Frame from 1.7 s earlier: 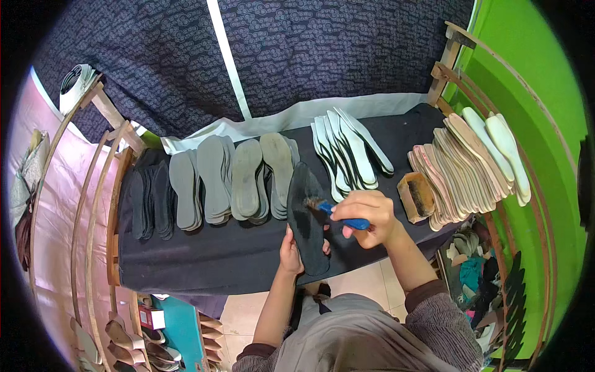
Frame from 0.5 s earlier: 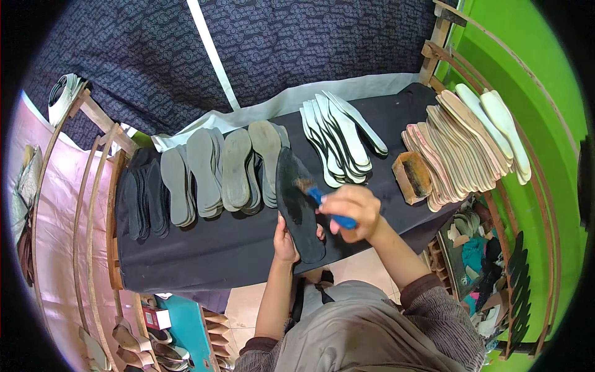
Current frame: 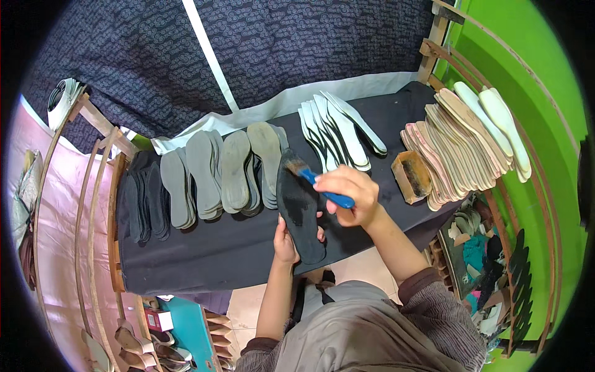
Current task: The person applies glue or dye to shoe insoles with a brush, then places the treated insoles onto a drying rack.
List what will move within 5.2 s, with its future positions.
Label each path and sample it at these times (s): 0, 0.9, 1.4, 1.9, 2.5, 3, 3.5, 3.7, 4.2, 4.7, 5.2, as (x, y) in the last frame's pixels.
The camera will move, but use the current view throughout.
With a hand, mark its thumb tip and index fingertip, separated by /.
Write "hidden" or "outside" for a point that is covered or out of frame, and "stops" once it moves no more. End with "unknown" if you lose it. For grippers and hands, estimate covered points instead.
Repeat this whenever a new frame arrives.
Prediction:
blue-handled brush: (320, 184) (324, 173) (323, 171) (330, 190) (324, 187) (334, 199) (338, 195) (334, 201) (337, 196) (330, 184) (308, 199)
right hand: (323, 199)/(321, 188) (324, 177)/(321, 171) (328, 179)/(327, 172) (329, 203)/(329, 191) (328, 205)/(327, 194) (334, 206)/(334, 195) (337, 205)/(337, 194) (335, 214)/(335, 201) (335, 208)/(336, 193) (332, 192)/(330, 183) (318, 223)/(309, 212)

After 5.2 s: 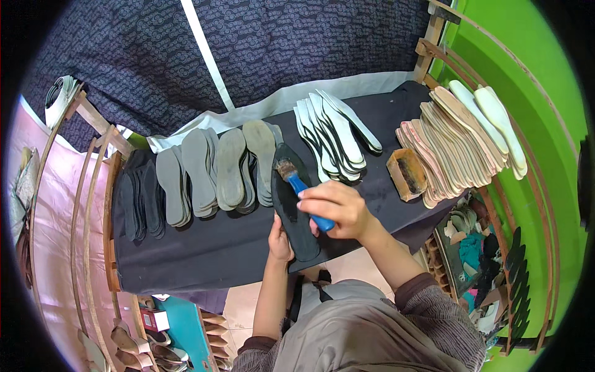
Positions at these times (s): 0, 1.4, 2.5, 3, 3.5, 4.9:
blue-handled brush: (304, 194) (296, 214) (292, 233) (304, 218) (311, 220) (321, 214)
left hand: (272, 215)/(295, 203) (271, 214)/(289, 200) (248, 218)/(286, 198) (259, 213)/(288, 196) (266, 210)/(297, 200) (265, 210)/(296, 199)
right hand: (315, 218)/(305, 207) (305, 239)/(297, 228) (300, 255)/(292, 245) (306, 243)/(305, 231) (316, 246)/(311, 234) (323, 245)/(317, 233)

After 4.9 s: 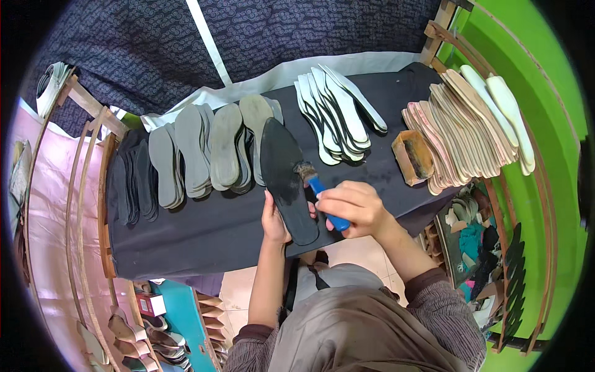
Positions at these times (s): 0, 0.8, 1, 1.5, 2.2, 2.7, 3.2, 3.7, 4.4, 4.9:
blue-handled brush: (323, 196) (317, 197) (317, 200) (320, 179) (316, 186) (311, 180) (348, 207) (433, 164) (407, 194) (311, 245)
right hand: (323, 230)/(317, 217) (318, 216)/(319, 200) (322, 214)/(319, 203) (328, 194)/(323, 183) (318, 205)/(317, 192) (313, 204)/(312, 192) (358, 221)/(357, 208) (439, 168)/(441, 163) (411, 207)/(410, 195) (317, 260)/(310, 249)

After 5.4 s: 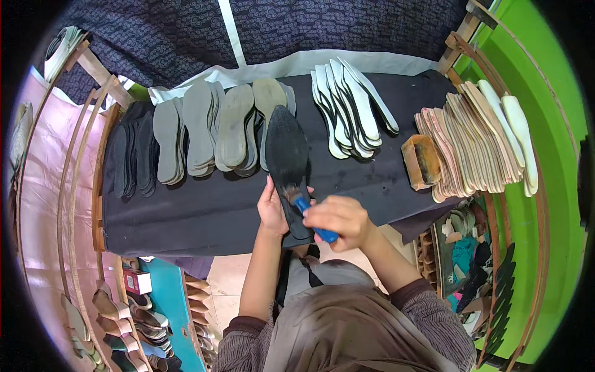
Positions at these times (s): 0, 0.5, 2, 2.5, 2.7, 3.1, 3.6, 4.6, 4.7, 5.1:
blue-handled brush: (309, 213) (305, 202) (314, 204) (320, 205) (318, 227) (320, 224) (320, 217) (325, 207) (325, 192) (329, 182)
right hand: (315, 234)/(309, 220) (308, 229)/(305, 215) (316, 225)/(315, 213) (321, 222)/(320, 211) (325, 239)/(321, 231) (324, 232)/(321, 222) (326, 221)/(326, 211) (328, 219)/(326, 207) (330, 205)/(330, 191) (332, 193)/(332, 181)

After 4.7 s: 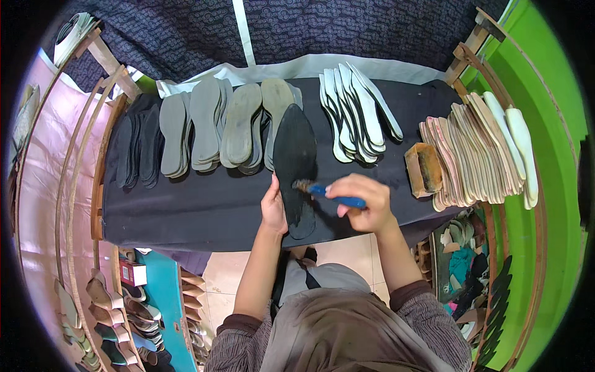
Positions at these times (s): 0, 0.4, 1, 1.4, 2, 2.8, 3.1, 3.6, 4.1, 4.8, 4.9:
black shoe insole: (295, 171) (301, 173) (288, 169) (282, 170) stops
blue-handled brush: (328, 193) (333, 184) (318, 227) (316, 248) (313, 243) (322, 217) (319, 242) (323, 239) (327, 226) (329, 224) (330, 222)
left hand: (273, 174)/(293, 163) (279, 177)/(294, 163) (269, 174)/(293, 164) (259, 174)/(283, 162) (259, 176)/(277, 161) (265, 176)/(278, 160) (265, 176)/(277, 160) (259, 175)/(281, 161) (261, 175)/(276, 159) stops
right hand: (332, 207)/(333, 193) (335, 195)/(335, 183) (322, 241)/(319, 230) (319, 264)/(315, 253) (322, 258)/(315, 250) (325, 238)/(323, 224) (323, 253)/(320, 243) (327, 251)/(324, 241) (328, 243)/(328, 230) (330, 234)/(330, 225) (332, 232)/(333, 222)

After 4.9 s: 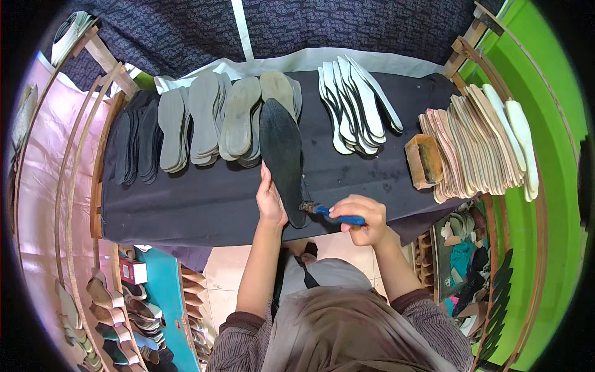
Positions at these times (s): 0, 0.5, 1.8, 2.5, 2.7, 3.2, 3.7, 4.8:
black shoe insole: (283, 163) (285, 163) (285, 164) (280, 164) (280, 163) (282, 164) (282, 164) (297, 166)
blue-handled brush: (332, 213) (336, 212) (335, 222) (336, 223) (341, 212) (335, 228) (333, 227) (328, 177)
right hand: (334, 223)/(334, 213) (339, 221)/(339, 211) (336, 232)/(338, 221) (340, 230)/(342, 221) (344, 222)/(346, 214) (341, 235)/(341, 227) (340, 235)/(338, 227) (329, 191)/(331, 180)

